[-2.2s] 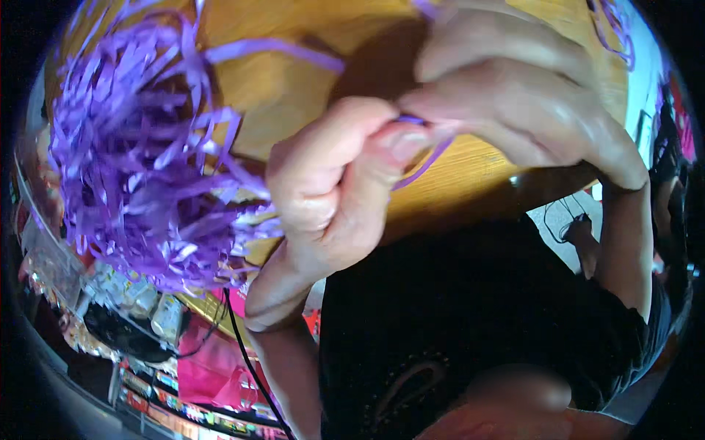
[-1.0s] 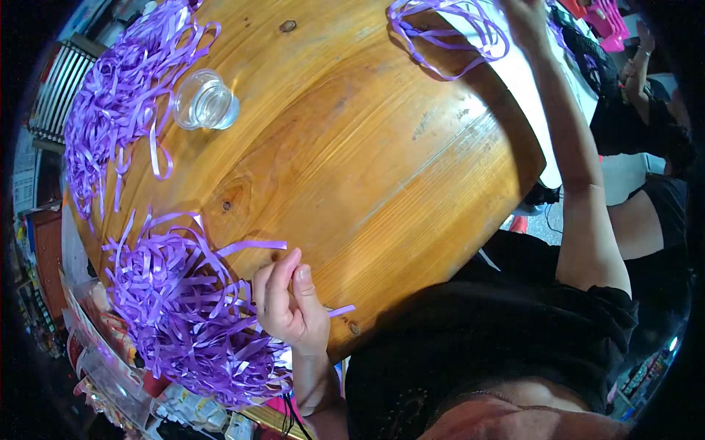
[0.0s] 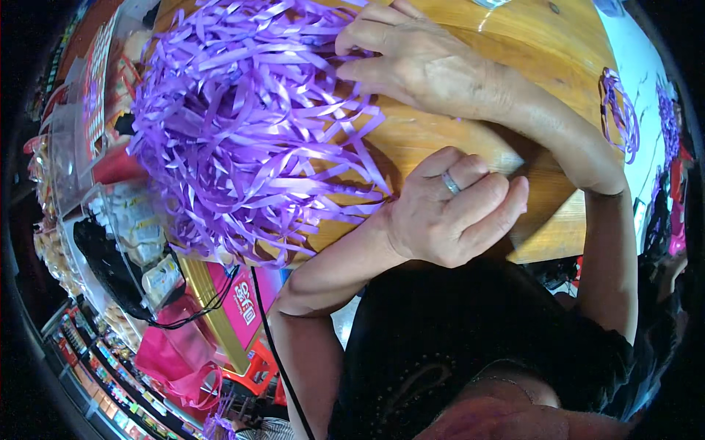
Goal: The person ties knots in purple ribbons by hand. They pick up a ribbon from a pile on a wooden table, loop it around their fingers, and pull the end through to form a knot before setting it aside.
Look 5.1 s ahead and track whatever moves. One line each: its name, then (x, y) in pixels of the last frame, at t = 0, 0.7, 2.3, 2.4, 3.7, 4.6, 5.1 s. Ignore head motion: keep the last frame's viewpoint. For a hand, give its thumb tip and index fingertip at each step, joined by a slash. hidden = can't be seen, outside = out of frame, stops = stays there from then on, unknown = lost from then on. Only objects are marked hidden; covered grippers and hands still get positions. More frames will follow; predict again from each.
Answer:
purple satin ribbon: hidden hidden (456, 127) (456, 127) (510, 104) (469, 111) (514, 96)
left hand: (509, 208)/(521, 184) (504, 196)/(502, 179) (432, 95)/(433, 60) (437, 95)/(438, 62) (485, 101)/(486, 90) (451, 109)/(454, 103) (463, 108)/(455, 87)
right hand: (367, 82)/(349, 70) (240, 75)/(243, 53) (526, 121)/(522, 108) (526, 116)/(524, 105) (514, 116)/(520, 102) (497, 136)/(495, 117) (533, 116)/(509, 95)

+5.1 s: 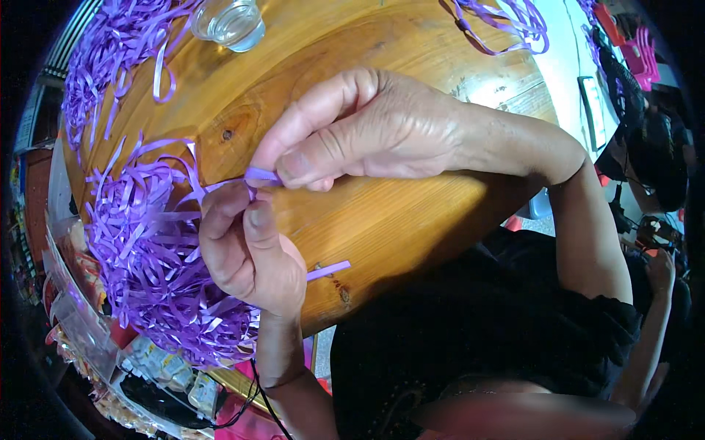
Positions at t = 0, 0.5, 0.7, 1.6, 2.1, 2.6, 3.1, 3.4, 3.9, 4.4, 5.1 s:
purple satin ribbon: (259, 178) (270, 190) (260, 169) (276, 182) (295, 182) (277, 176) (267, 174) (267, 178) (282, 180) (288, 172) (235, 211)
left hand: (252, 206)/(235, 194) (271, 183)/(253, 173) (280, 180)/(264, 170) (284, 184)/(275, 172) (298, 172)/(293, 167) (289, 173)/(278, 170) (278, 189)/(265, 168) (278, 190)/(264, 171) (301, 192)/(281, 175) (299, 189)/(278, 167) (301, 195)/(295, 186)
right hand: (294, 175)/(259, 177) (299, 186)/(269, 187) (300, 179)/(266, 169) (292, 171)/(273, 169) (308, 167)/(301, 163) (311, 171)/(303, 170) (295, 168)/(284, 164) (294, 179)/(282, 167) (310, 177)/(313, 172) (312, 169)/(317, 157) (319, 190)/(292, 180)

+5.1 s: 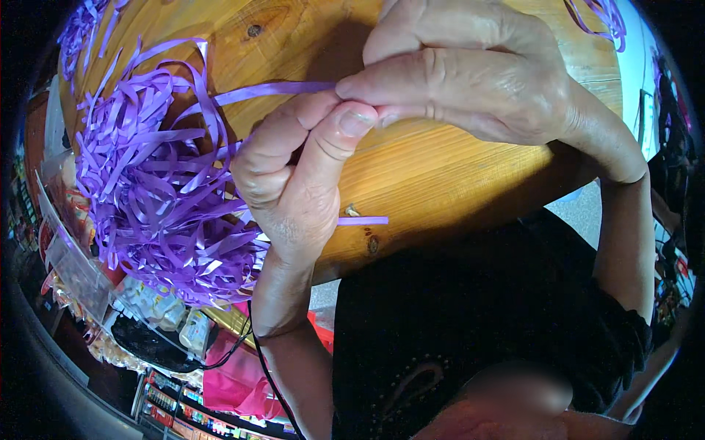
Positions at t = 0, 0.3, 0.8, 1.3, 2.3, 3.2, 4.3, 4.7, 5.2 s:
purple satin ribbon: (258, 128) (282, 110) (367, 111) (293, 109) (340, 127) (359, 54) (442, 31) (410, 115) (417, 118)
left hand: (357, 117)/(350, 103) (366, 113)/(363, 114) (344, 127)/(340, 117) (360, 120)/(355, 128) (283, 217)/(275, 134) (85, 274)/(92, 270) (403, 54)/(403, 39) (390, 63)/(380, 51) (393, 72)/(383, 57)
right hand: (393, 114)/(359, 92) (400, 102)/(413, 94) (382, 125)/(337, 63) (390, 99)/(407, 91) (358, 205)/(280, 134) (533, 20)/(507, 2) (432, 62)/(415, 12) (434, 51)/(420, 6) (455, 66)/(436, 25)

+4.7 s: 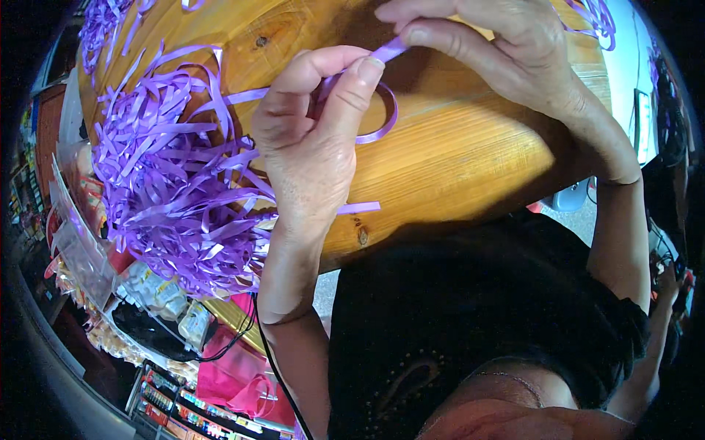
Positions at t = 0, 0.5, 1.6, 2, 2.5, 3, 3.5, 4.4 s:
purple satin ribbon: (388, 110) (392, 112) (385, 119) (363, 60) (381, 88) (377, 31) (362, 40) (380, 116)
left hand: (370, 67)/(362, 57) (372, 74)/(363, 62) (368, 69)/(361, 53) (366, 65)/(361, 56) (345, 55)/(332, 40) (346, 56)/(330, 38) (376, 66)/(356, 44) (380, 67)/(372, 50)
right hand: (408, 55)/(392, 18) (425, 66)/(402, 32) (424, 75)/(398, 46) (428, 64)/(412, 57) (420, 49)/(368, 24) (439, 35)/(382, 25) (389, 57)/(369, 29) (391, 55)/(380, 48)

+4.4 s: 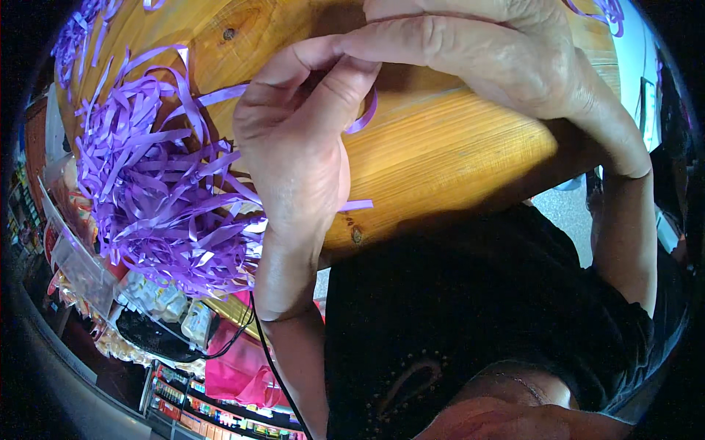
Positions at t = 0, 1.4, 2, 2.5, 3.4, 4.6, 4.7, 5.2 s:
purple satin ribbon: (368, 115) (353, 39) (383, 94) (383, 89) (387, 100) (380, 97) (383, 99) (388, 54)
left hand: (365, 56)/(355, 35) (366, 69)/(345, 45) (336, 66)/(322, 34) (336, 64)/(321, 37) (338, 67)/(341, 42) (355, 64)/(346, 42) (367, 62)/(360, 45) (387, 78)/(374, 46)
right hand: (379, 41)/(364, 33) (385, 42)/(378, 47) (376, 32)/(354, 24) (391, 55)/(360, 28) (391, 56)/(362, 48) (402, 63)/(394, 48) (406, 61)/(404, 55) (422, 57)/(418, 50)

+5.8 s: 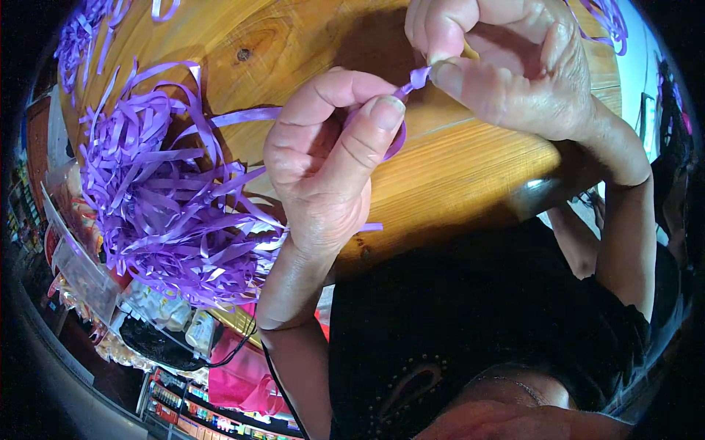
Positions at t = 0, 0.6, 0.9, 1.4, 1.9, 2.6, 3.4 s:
purple satin ribbon: (405, 90) (391, 141) (345, 121) (361, 106) (313, 118) (375, 120) (344, 61)
left hand: (390, 114)/(380, 89) (389, 107)/(377, 85) (386, 110)/(374, 98) (336, 106)/(311, 93) (349, 89)/(335, 93) (320, 92)/(308, 66) (368, 92)/(342, 66)
right hand: (448, 81)/(443, 76) (408, 81)/(376, 42) (429, 60)/(425, 51) (427, 83)/(396, 22) (429, 98)/(407, 65) (425, 94)/(356, 65) (368, 68)/(368, 57)

